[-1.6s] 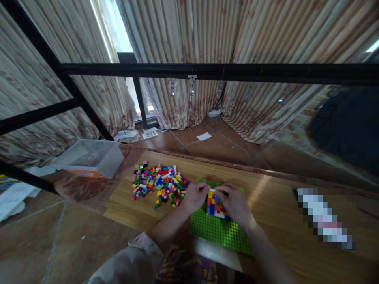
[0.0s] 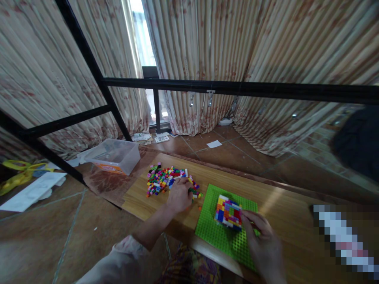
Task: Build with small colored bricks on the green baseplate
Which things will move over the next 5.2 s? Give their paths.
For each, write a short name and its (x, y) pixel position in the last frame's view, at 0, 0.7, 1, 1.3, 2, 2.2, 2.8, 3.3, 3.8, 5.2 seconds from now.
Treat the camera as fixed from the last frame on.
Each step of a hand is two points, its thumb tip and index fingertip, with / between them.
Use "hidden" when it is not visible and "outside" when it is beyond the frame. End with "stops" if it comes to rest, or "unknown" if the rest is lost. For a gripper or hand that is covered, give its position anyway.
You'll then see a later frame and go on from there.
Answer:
dark green brick: hidden hidden (201, 191) (225, 219) (222, 196) (222, 195) (223, 197) (223, 197) (222, 197) hidden
left hand: (190, 193)/(194, 190) (186, 192)/(190, 191) (200, 193)/(201, 192) (224, 218)/(223, 219) (213, 194)/(216, 191) (216, 193)/(219, 191) (220, 192)/(223, 193) (220, 193)/(223, 192) (221, 192)/(223, 192) (225, 193)/(226, 197)
right hand: (244, 218)/(240, 214) (234, 222)/(237, 206) (236, 221)/(237, 209) (224, 226)/(222, 212) (227, 200)/(224, 195) (227, 200)/(224, 194) (229, 195)/(226, 193) (227, 194)/(224, 194) (228, 193)/(224, 193) (229, 198)/(225, 197)

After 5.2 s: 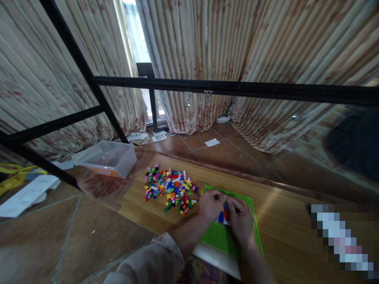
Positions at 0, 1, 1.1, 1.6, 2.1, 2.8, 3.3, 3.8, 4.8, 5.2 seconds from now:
yellow brick: hidden hidden hidden hidden hidden hidden (212, 218) (221, 235) (236, 205) (230, 203)
left hand: (224, 196)/(225, 199) (221, 195)/(226, 196) (221, 195)/(225, 196) (201, 203)/(204, 196) (164, 212)/(167, 204) (172, 198)/(176, 195) (210, 217)/(210, 209) (213, 236)/(216, 234) (204, 204)/(211, 196) (220, 202)/(228, 193)
right hand: (228, 201)/(224, 199) (229, 199)/(224, 196) (229, 201)/(225, 196) (234, 208)/(235, 198) (234, 211)/(234, 202) (235, 210)/(235, 202) (214, 230)/(217, 213) (222, 247)/(216, 233) (240, 207)/(238, 206) (234, 203)/(231, 206)

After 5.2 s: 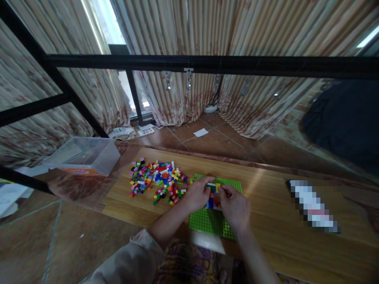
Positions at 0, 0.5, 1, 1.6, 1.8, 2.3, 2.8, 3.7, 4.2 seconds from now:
left hand: (208, 188)/(216, 179) (209, 189)/(218, 180) (210, 189)/(218, 180) (216, 193)/(220, 180) (214, 193)/(220, 181) (187, 187)/(191, 176) (171, 191)/(170, 185) (173, 186)/(176, 183) (215, 221)/(215, 218)
right hand: (221, 188)/(219, 190) (222, 188)/(220, 186) (221, 188)/(218, 186) (219, 187)/(217, 186) (219, 187)/(218, 186) (234, 195)/(232, 191) (241, 227)/(239, 221) (238, 226)/(236, 221) (215, 221)/(212, 213)

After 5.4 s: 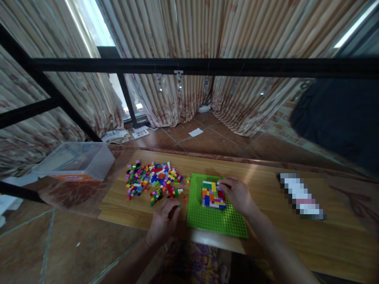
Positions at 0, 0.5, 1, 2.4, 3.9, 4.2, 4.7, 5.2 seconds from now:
small orange brick: (185, 199) (185, 199) (185, 199) (185, 199) (184, 195) (199, 195) (219, 187) (218, 187)
left hand: (178, 208)/(181, 207) (179, 209)/(182, 207) (179, 208)/(182, 208) (180, 209)/(183, 208) (166, 207)/(171, 204) stops
right hand: (220, 184)/(216, 185) (218, 184)/(214, 187) (217, 185)/(215, 188) (215, 184)/(213, 187) (187, 198)/(183, 204) (202, 196)/(199, 195) (220, 185)/(215, 183) (220, 186)/(214, 185)

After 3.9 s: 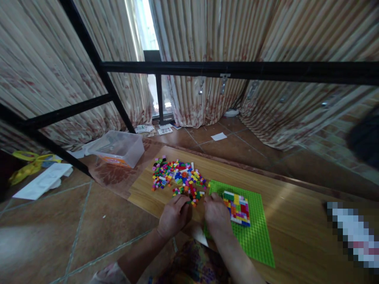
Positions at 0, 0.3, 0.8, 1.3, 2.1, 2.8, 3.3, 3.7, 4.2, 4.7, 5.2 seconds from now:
small orange brick: (206, 197) (225, 202) (246, 198) stops
small yellow-orange brick: hidden hidden hidden hidden hidden hidden hidden hidden (212, 205) (205, 224) (211, 239)
left hand: (188, 205)/(193, 203) (188, 204)/(192, 202) (189, 204)/(193, 202) (189, 204)/(193, 202) (189, 204)/(193, 202) (188, 205)/(192, 201) (191, 209)/(198, 203) (193, 211)/(199, 206) (189, 207)/(197, 201) (203, 218)/(201, 228) (212, 229)/(203, 241)
right hand: (208, 202)/(203, 206) (228, 204)/(224, 202) (248, 196)/(241, 194) (248, 198)/(240, 195) (243, 197)/(238, 198) (200, 209)/(196, 208) (198, 205)/(194, 208) (201, 208)/(195, 210) (214, 209)/(211, 212) (206, 226)/(201, 227) (215, 245)/(210, 248)

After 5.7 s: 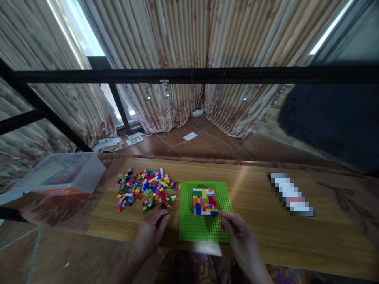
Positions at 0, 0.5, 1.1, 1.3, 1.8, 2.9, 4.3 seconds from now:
small yellow-orange brick: (219, 212) (224, 200) (214, 191) (213, 191) (213, 191) (213, 203) (204, 194)
left hand: (168, 216)/(170, 216) (169, 216)/(170, 215) (169, 216)/(171, 214) (169, 216)/(171, 215) (170, 216)/(171, 215) (175, 219)/(177, 217) (192, 242)/(193, 221)
right hand: (222, 220)/(218, 215) (226, 201)/(226, 201) (214, 191)/(215, 190) (214, 191)/(214, 190) (212, 190)/(212, 190) (216, 209)/(212, 205) (206, 195)/(204, 194)

